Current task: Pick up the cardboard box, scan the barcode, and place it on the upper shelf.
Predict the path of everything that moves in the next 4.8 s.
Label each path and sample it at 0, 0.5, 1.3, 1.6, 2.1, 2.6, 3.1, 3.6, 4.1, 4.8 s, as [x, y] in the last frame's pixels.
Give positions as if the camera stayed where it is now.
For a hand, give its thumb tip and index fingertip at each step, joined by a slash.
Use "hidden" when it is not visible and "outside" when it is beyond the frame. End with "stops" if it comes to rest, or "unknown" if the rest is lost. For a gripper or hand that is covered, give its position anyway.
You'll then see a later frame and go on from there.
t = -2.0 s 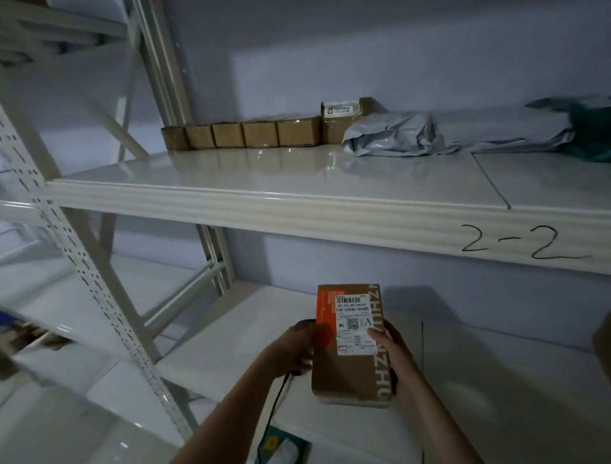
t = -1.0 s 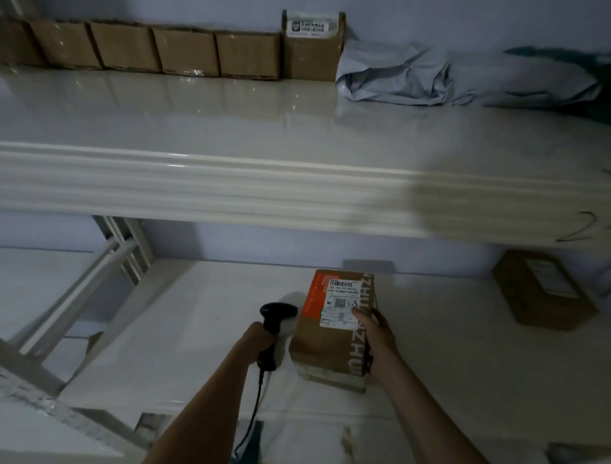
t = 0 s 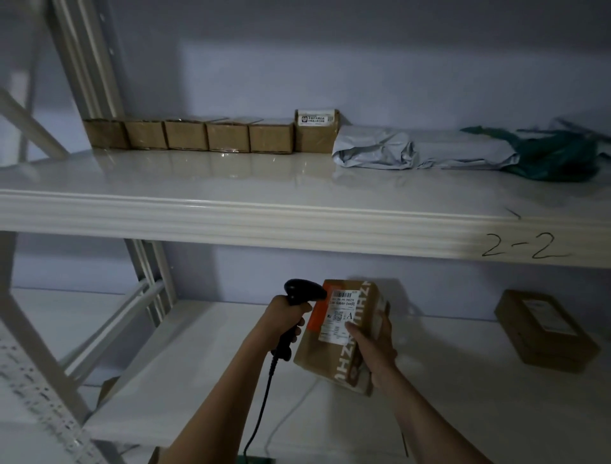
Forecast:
cardboard box with orange patch: [342, 335] [345, 336] [348, 338] [350, 341] [356, 339] [359, 340] [372, 342] [375, 349] [375, 342] [504, 427]
black barcode scanner: [294, 314] [303, 312] [304, 319] [305, 320] [311, 318] [314, 318] [285, 346] [296, 359] stops
left hand: [307, 308]/[308, 313] [316, 307]/[316, 312] [317, 315]/[317, 320] [319, 314]/[319, 320] [324, 313]/[323, 318] [327, 313]/[325, 318] [293, 350]/[288, 351] [299, 357]/[288, 359] [291, 353]/[284, 348] [465, 389]/[445, 367]
right hand: [344, 323]/[379, 309] [346, 328]/[382, 307] [350, 331]/[383, 308] [352, 334]/[385, 311] [359, 333]/[392, 313] [362, 333]/[393, 313] [383, 336]/[395, 322] [391, 333]/[394, 331] [389, 327]/[393, 322] [549, 411]/[516, 375]

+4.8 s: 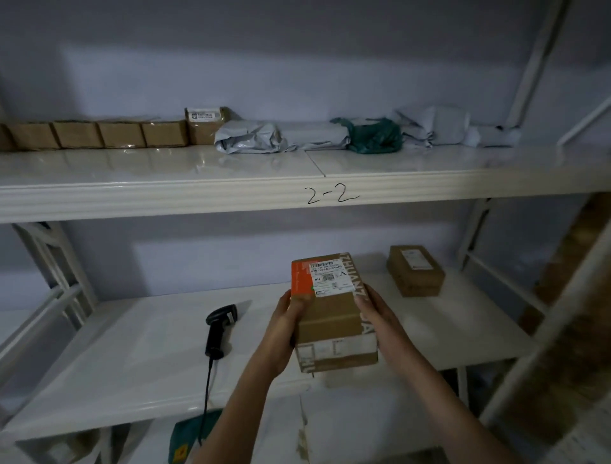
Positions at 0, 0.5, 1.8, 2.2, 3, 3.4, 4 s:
cardboard box with orange patch: [332, 312] [469, 310] [609, 106] [580, 107] [521, 119] [526, 117] [528, 117]
left hand: [311, 295]/[309, 290] [500, 312]/[451, 270] outside/[596, 70] [581, 95]/[570, 77] [534, 106]/[520, 102] [535, 98]/[511, 89] [521, 121]/[504, 121]
right hand: [351, 293]/[347, 283] [526, 289]/[505, 276] outside outside [557, 97]/[550, 99] [560, 84]/[564, 76] [536, 116]/[536, 110]

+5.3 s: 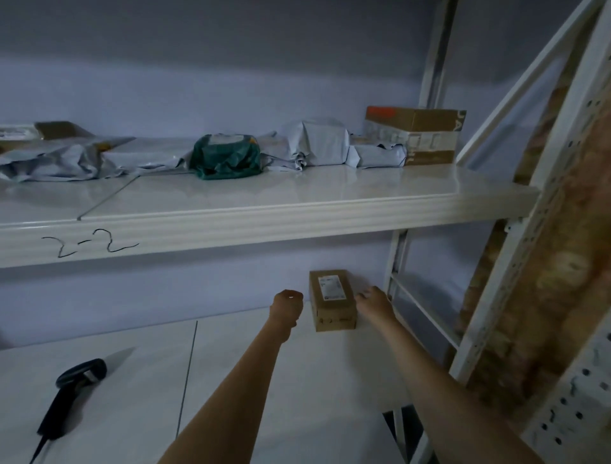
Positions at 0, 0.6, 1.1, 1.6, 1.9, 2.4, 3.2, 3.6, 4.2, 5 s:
black barcode scanner: [69, 394] [69, 394] [69, 394] [69, 394] [69, 394] [69, 394] [73, 396] [85, 399] [50, 343] [41, 336]
plain cardboard box with white label and handwriting: [332, 299] [332, 306] [326, 326] [293, 336] [239, 350] [146, 369] [160, 357] [176, 361] [165, 334] [170, 335]
left hand: [299, 298]/[302, 297] [328, 294]/[313, 298] [316, 300]/[306, 313] [282, 318]/[282, 328] [214, 339]/[214, 346] [94, 370]/[98, 369] [52, 394]/[43, 397] [71, 399]/[65, 405] [52, 335]/[54, 341] [54, 330]/[52, 337]
right hand: [355, 290]/[363, 290] [354, 297]/[361, 299] [339, 291]/[339, 313] [299, 307]/[293, 326] [240, 330]/[239, 346] [124, 360]/[142, 364] [132, 335]/[142, 347] [139, 349]/[168, 352] [108, 342]/[167, 323] [116, 341]/[174, 323]

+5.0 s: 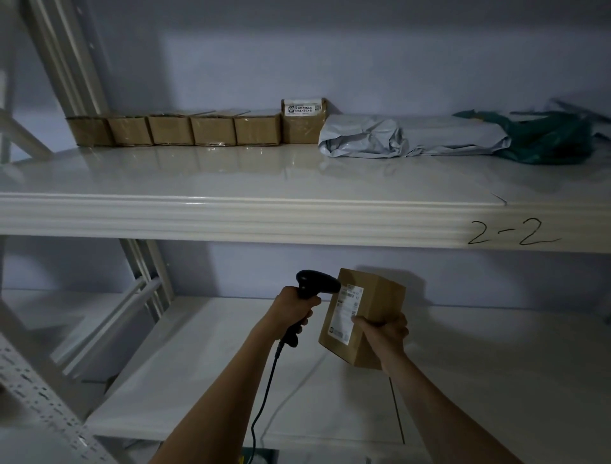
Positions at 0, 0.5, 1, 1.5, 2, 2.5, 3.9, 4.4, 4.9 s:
black barcode scanner: [306, 302] [296, 320] [300, 341] [300, 345] [304, 354] [304, 354] hidden hidden hidden
plain cardboard box with white label and handwriting: [362, 318] [364, 318] [363, 331] [366, 326] [429, 356] outside outside outside outside
left hand: [317, 300]/[315, 305] [305, 330]/[303, 323] [302, 342]/[296, 349] [295, 346]/[280, 346] [397, 317]/[420, 326] outside/[580, 345] outside outside outside
right hand: [351, 319]/[392, 311] [359, 313]/[390, 321] [371, 315]/[370, 333] [376, 308]/[371, 323] [446, 315]/[441, 329] outside unknown

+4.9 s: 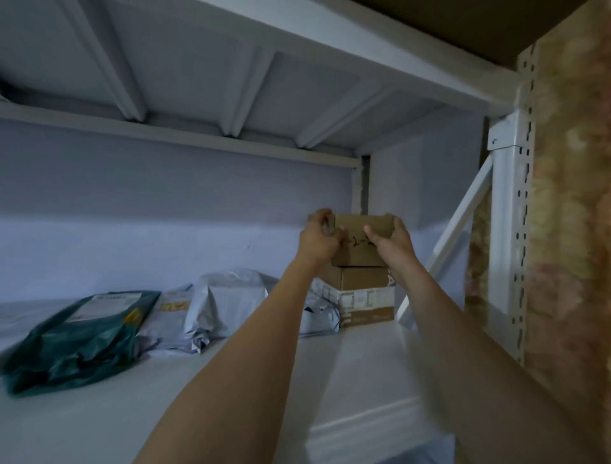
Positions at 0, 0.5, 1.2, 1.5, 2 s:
left hand: [342, 227]/[330, 210] [342, 232]/[330, 213] [342, 236]/[330, 216] [342, 236]/[331, 212] [332, 245]/[318, 223]
right hand: [366, 224]/[386, 213] [369, 225]/[376, 208] [369, 231]/[374, 214] [371, 232]/[374, 214] [370, 237]/[383, 211]

